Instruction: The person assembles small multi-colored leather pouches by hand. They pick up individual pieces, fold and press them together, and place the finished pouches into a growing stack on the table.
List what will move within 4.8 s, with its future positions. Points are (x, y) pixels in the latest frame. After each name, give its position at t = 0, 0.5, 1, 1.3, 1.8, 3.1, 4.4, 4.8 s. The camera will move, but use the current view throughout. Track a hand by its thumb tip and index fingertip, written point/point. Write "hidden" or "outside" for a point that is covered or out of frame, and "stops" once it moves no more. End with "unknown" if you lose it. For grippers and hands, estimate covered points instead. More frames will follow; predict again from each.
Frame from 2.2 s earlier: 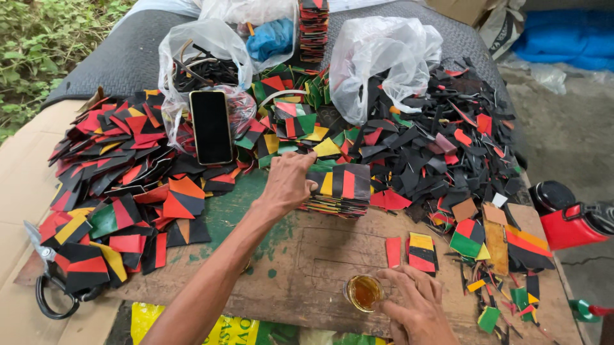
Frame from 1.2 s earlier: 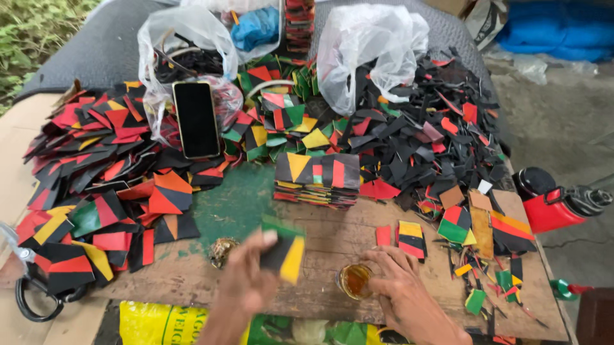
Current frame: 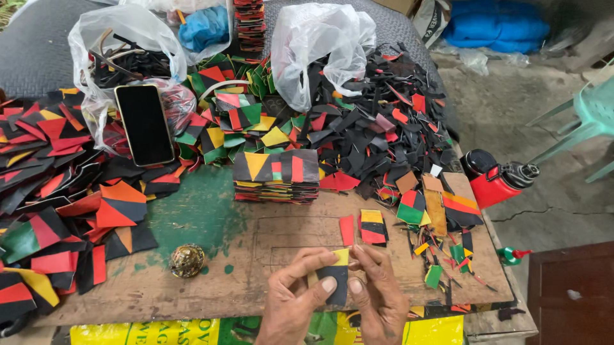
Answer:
black leather piece with yellow edges: (332, 276) (340, 271) (332, 266) (330, 265) (321, 261) (269, 269) (321, 275) (322, 278)
left hand: (333, 287)/(335, 263) (345, 281)/(346, 257) (337, 274)/(338, 250) (337, 274)/(335, 249) (328, 268)/(325, 245) (263, 271)/(249, 240) (320, 289)/(327, 259) (328, 292)/(332, 262)
right hand: (351, 281)/(356, 250) (361, 286)/(363, 256) (357, 292)/(358, 262) (353, 299)/(354, 267) (360, 305)/(344, 284) (362, 283)/(343, 273) (354, 279)/(353, 250) (353, 279)/(346, 251)

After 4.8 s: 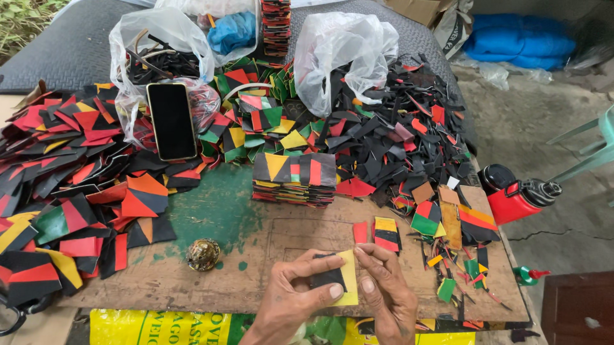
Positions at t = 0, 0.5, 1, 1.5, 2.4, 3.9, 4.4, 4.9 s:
black leather piece with yellow edges: (335, 278) (331, 272) (325, 264) (328, 264) (366, 226) (364, 236) (354, 235) (354, 235)
left hand: (340, 292)/(345, 263) (336, 285)/(339, 256) (334, 279)/(332, 249) (335, 281)/(335, 253) (370, 234)/(366, 210) (354, 232)/(357, 226) (315, 174)/(311, 147) (309, 171)/(310, 151)
right hand: (364, 282)/(359, 254) (362, 290)/(356, 259) (354, 300)/(354, 270) (373, 296)/(368, 261) (410, 289)/(396, 264) (381, 252)/(395, 215) (370, 246)/(369, 216) (369, 296)/(351, 286)

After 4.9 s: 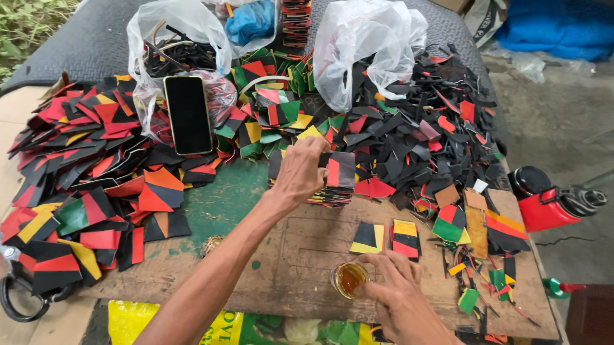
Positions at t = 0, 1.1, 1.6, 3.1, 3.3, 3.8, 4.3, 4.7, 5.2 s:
narrow black leather strip: (324, 163) (303, 277) (326, 274) (361, 276) (358, 270) (358, 265) (353, 261) (336, 253) (333, 258)
left hand: (325, 171)/(326, 150) (300, 280)/(300, 267) (319, 285)/(323, 254) (358, 297)/(358, 255) (358, 292)/(356, 252) (359, 286)/(354, 244) (356, 281)/(351, 242) (340, 269)/(325, 235) (325, 269)/(324, 245)
right hand: (383, 305)/(364, 293) (388, 307)/(363, 298) (391, 306)/(367, 298) (371, 308)/(373, 270) (374, 308)/(370, 274) (381, 311)/(371, 282) (386, 322)/(369, 295) (392, 312)/(373, 299) (380, 298)/(369, 293)

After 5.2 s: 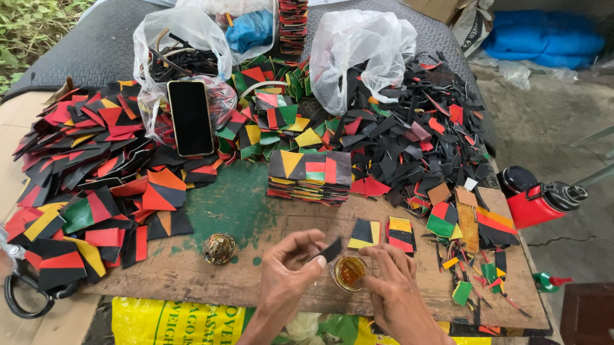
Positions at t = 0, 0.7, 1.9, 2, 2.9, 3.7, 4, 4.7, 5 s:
narrow black leather strip: (329, 252) (343, 268) (346, 267) (347, 265) (346, 241) (377, 237) stops
left hand: (322, 262)/(321, 240) (338, 266)/(341, 247) (344, 272)/(348, 240) (344, 272)/(348, 240) (349, 250)/(343, 220) (380, 238)/(381, 219) (378, 239)/(384, 223) (349, 176)/(353, 154) (338, 188)/(342, 153)
right hand: (375, 291)/(365, 286) (374, 285)/(370, 262) (361, 294)/(358, 264) (362, 294)/(359, 264) (379, 307)/(365, 284) (380, 305)/(371, 291) (380, 303)/(372, 290) (384, 299)/(373, 286) (390, 299)/(382, 288)

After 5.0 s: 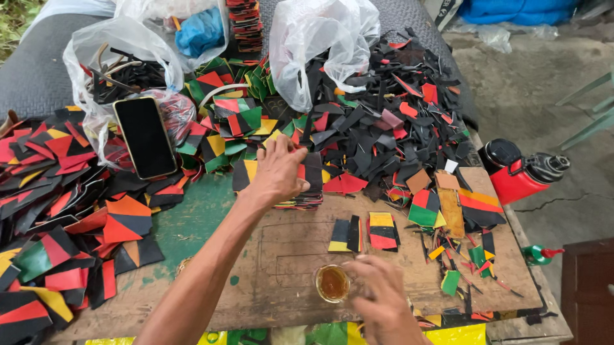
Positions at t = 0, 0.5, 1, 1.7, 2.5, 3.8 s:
black leather piece with red stripe: (310, 171) (313, 170) (273, 232) (266, 261) (275, 268) (305, 283)
left hand: (305, 189)/(305, 152) (310, 172)/(302, 141) (265, 228)/(261, 219) (254, 254)/(254, 246) (261, 258)/(266, 251) (308, 292)/(312, 263)
right hand: (363, 301)/(353, 292) (377, 268)/(384, 229) (348, 251)/(340, 196) (349, 250)/(338, 197) (342, 298)/(330, 296) (331, 296)/(334, 259)

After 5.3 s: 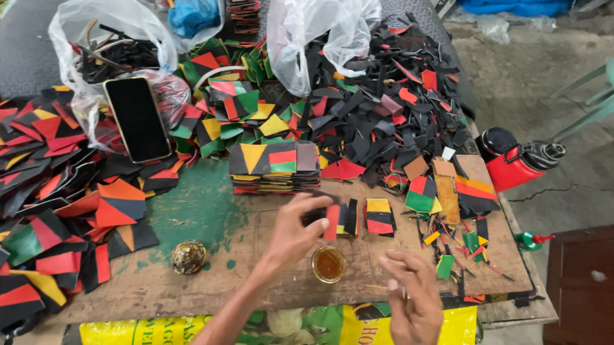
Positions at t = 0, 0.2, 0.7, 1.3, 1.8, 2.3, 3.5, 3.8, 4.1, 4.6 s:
black leather piece with red stripe: (321, 217) (345, 215) (348, 215) (342, 217) (346, 214) (339, 219) stops
black leather piece with yellow triangle: (250, 159) (250, 159) (250, 159) (250, 159) (250, 159) (250, 159) (273, 189) (293, 242) (317, 272) (319, 275)
left hand: (327, 221)/(328, 197) (346, 221)/(347, 202) (350, 221)/(347, 201) (335, 235)/(341, 210) (337, 234)/(345, 210) (263, 167)/(255, 140) (248, 214)/(264, 182) (287, 244)/(282, 228) (314, 270)/(317, 253) (327, 285)/(325, 257)
right hand: (391, 282)/(383, 262) (396, 285)/(388, 265) (380, 292)/(362, 272) (358, 289)/(338, 276) (359, 289)/(340, 277) (358, 283)/(349, 278) (368, 274)/(354, 272) (361, 268)/(355, 248) (347, 277)/(350, 246) (350, 279)/(349, 250)

